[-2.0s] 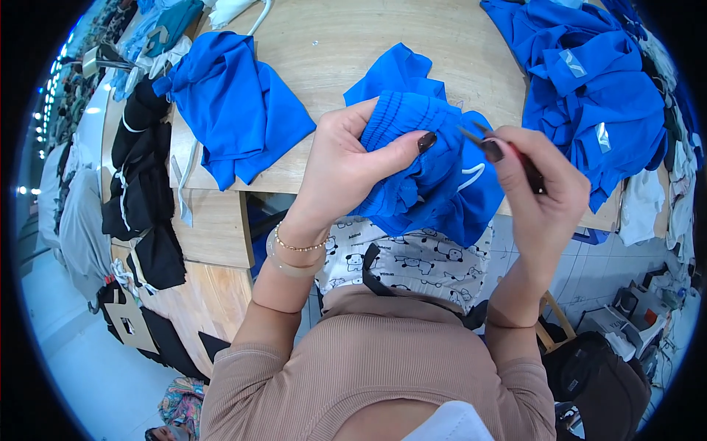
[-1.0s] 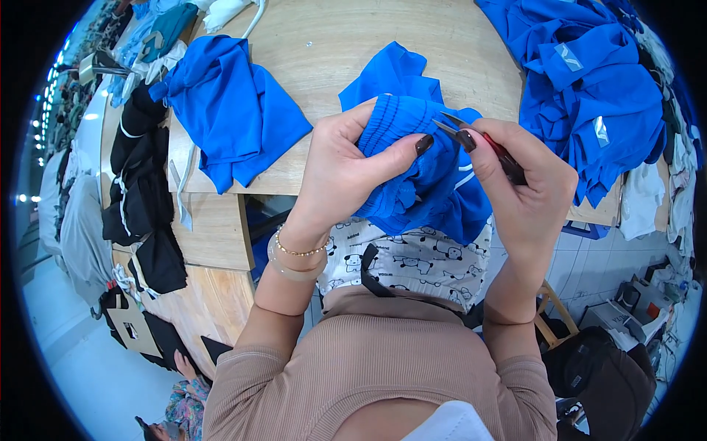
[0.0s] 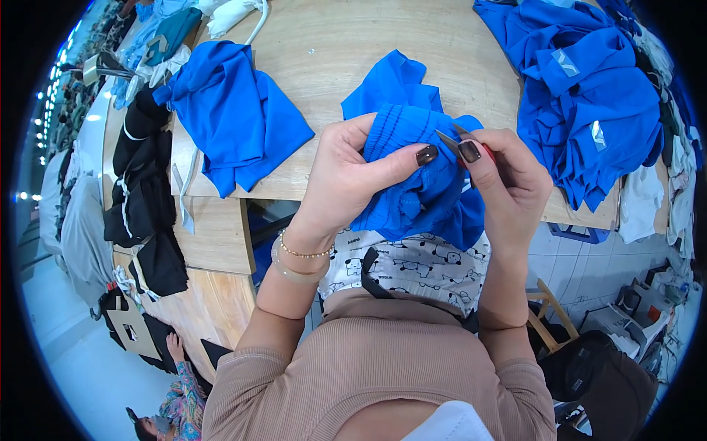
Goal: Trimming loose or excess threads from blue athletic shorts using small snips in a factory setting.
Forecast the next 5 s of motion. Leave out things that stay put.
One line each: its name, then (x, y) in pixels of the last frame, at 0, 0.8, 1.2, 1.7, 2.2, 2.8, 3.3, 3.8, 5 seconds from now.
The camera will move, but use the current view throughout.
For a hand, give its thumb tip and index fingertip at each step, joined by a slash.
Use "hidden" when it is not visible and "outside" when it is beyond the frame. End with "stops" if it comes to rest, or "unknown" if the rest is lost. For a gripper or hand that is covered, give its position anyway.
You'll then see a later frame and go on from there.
right hand: (465, 149)/(464, 143) (468, 152)/(469, 142) (469, 150)/(470, 143) (468, 153)/(469, 145) (465, 152)/(466, 145) (471, 140)/(471, 134) (461, 142)/(463, 142) (437, 149)/(459, 143) (457, 147)/(475, 159)

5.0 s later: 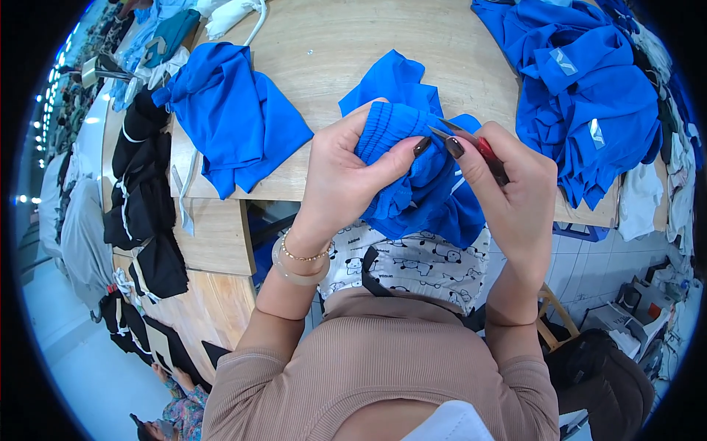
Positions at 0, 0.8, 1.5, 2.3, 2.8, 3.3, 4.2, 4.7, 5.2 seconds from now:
blue athletic shorts with white drawstring: (420, 165) (420, 167) (421, 165) (423, 167) (423, 166) (428, 170) (433, 176) (427, 168) (432, 165)
red-handled thread snips: (475, 146) (474, 147) (472, 146) (476, 152) (475, 149) (482, 142) (512, 166) (501, 132) (536, 90)
left hand: (416, 146)/(417, 133) (418, 150)/(419, 138) (418, 149)/(417, 138) (423, 148)/(423, 137) (422, 148)/(423, 137) (431, 146)/(428, 134) (440, 160)/(441, 150) (426, 144)/(429, 127) (430, 151)/(432, 138)
right hand: (457, 146)/(475, 158) (455, 148)/(475, 164) (452, 146)/(471, 161) (458, 154)/(465, 155) (455, 151)/(466, 156) (462, 144)/(456, 144) (483, 166)/(483, 166) (455, 136)/(468, 99) (514, 92)/(514, 95)

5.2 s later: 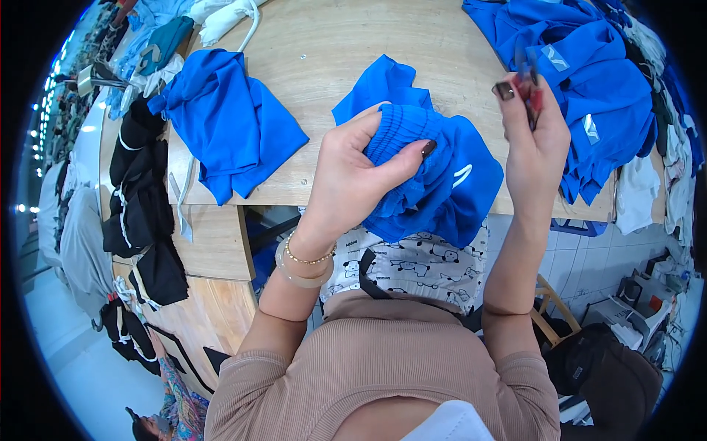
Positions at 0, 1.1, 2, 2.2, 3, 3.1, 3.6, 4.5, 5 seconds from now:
blue athletic shorts with white drawstring: (425, 165) (420, 168) (424, 157) (422, 161) (398, 154) (381, 167) (397, 170) (393, 152) (426, 174)
red-handled thread snips: (528, 88) (460, 142) (573, 105) (497, 136) (433, 100) (433, 76) (445, 116) (463, 97) (523, 169)
left hand: (424, 152)/(425, 139) (421, 148)/(423, 134) (412, 170)/(420, 141) (420, 182)/(418, 162) (311, 107)/(300, 112) (285, 104)/(285, 101) (327, 92)/(334, 79) (347, 86)/(357, 84) (404, 119)/(405, 130)
right hand: (505, 90)/(505, 93) (477, 120)/(463, 133) (533, 90)/(517, 84) (472, 105)/(463, 104) (416, 115)/(401, 97) (424, 89)/(421, 76) (431, 130)/(434, 119) (442, 106)/(441, 103) (493, 154)/(492, 143)

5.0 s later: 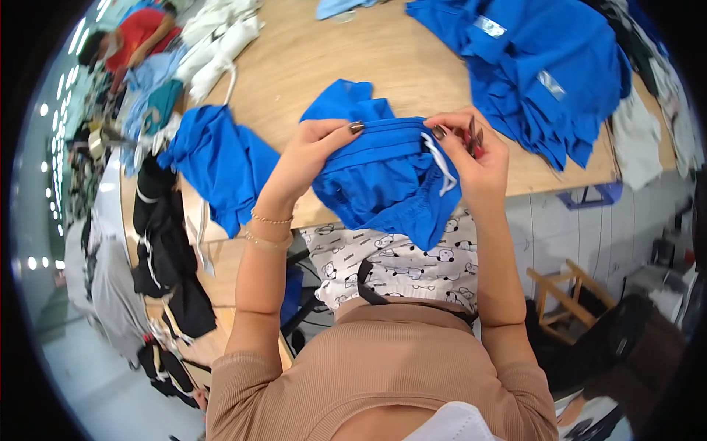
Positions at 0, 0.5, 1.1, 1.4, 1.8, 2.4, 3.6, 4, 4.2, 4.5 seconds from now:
blue athletic shorts with white drawstring: (384, 171) (371, 165) (365, 173) (362, 177) (371, 175) (370, 166) (383, 172) (377, 173) stops
red-handled thread snips: (474, 139) (474, 118) (444, 134) (404, 155) (438, 128) (413, 116) (451, 99) (441, 139) (431, 137) (426, 138)
left hand: (356, 129)/(363, 139) (350, 126)/(361, 137) (360, 130)/(367, 139) (361, 131)/(367, 144) (368, 155)/(374, 137) (392, 182)/(392, 173) (384, 155)/(379, 151) (378, 146)/(376, 144) stops
right hand: (439, 135)/(434, 125) (430, 110)/(424, 117) (402, 134)/(408, 133) (389, 153)/(390, 146) (409, 130)/(409, 125) (382, 125)/(387, 136) (434, 106)/(444, 103) (414, 144)/(437, 132) (403, 143)/(426, 129) (402, 146)/(423, 133)

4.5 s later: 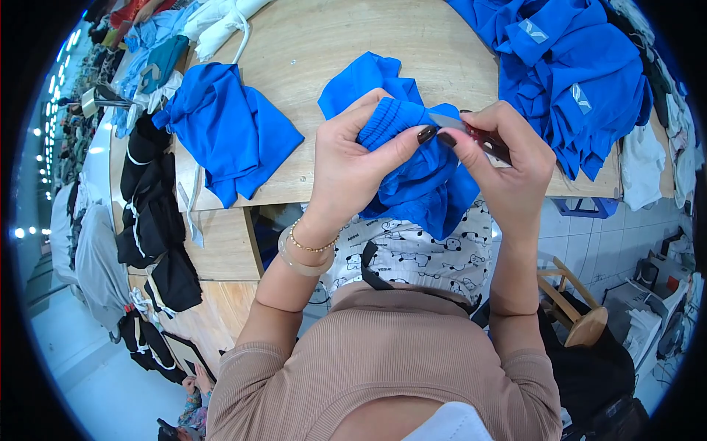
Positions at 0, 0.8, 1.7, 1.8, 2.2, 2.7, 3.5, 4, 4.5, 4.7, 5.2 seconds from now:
blue athletic shorts with white drawstring: (413, 163) (376, 159) (390, 152) (387, 152) (381, 146) (371, 125) (382, 141) (384, 143) (391, 136) (386, 134) (377, 127)
red-handled thread snips: (473, 132) (416, 118) (520, 84) (518, 83) (524, 83) (529, 127) (466, 173) (522, 157) (505, 149) (502, 149) (483, 163)
left hand: (421, 136)/(419, 129) (332, 174)/(340, 165) (281, 152)/(280, 137) (281, 150)/(280, 137) (297, 143)/(297, 129) (266, 137)/(258, 138) (338, 197)/(331, 160) (385, 185)/(395, 182) (410, 151)/(432, 145) (398, 143)/(426, 133) (413, 128)/(423, 119)
right hand: (447, 136)/(470, 126) (407, 142)/(391, 132) (495, 92)/(494, 96) (493, 91)/(492, 96) (496, 101)/(496, 96) (512, 120)/(513, 113) (463, 179)/(453, 155) (497, 159)/(491, 150) (473, 145)/(470, 137) (461, 145)/(462, 130) (451, 145)/(452, 125)

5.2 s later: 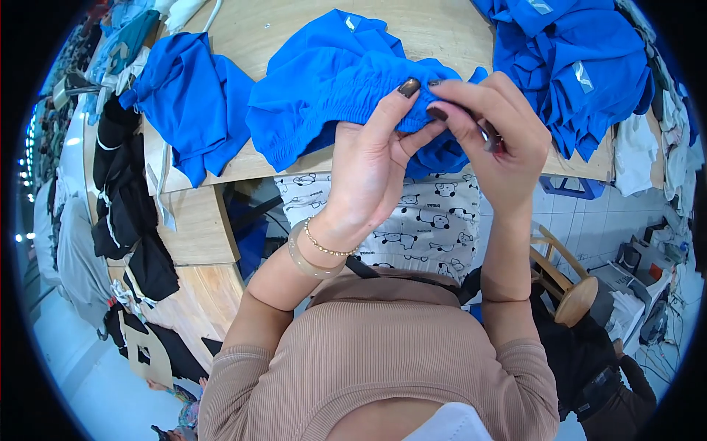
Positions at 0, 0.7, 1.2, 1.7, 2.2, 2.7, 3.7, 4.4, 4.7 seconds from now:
blue athletic shorts with white drawstring: (359, 88) (349, 70) (348, 69) (346, 70) (349, 76) (348, 81) (349, 69) stops
red-handled thread snips: (487, 135) (512, 88) (499, 79) (497, 77) (492, 88) (498, 119) (437, 96) (428, 94) (478, 80)
left hand: (403, 90)/(415, 81) (396, 56)/(415, 62) (396, 53)/(419, 61) (396, 55)/(420, 64) (375, 77)/(393, 71) (326, 66)/(376, 56) (319, 59)/(370, 45) stops
right hand: (448, 112)/(452, 88) (502, 98)/(516, 68) (488, 95)/(507, 70) (485, 94)/(500, 71) (458, 92)/(465, 85) (454, 87)/(452, 58) (428, 107)/(411, 128) (422, 103)/(403, 129) (435, 77)/(436, 62)

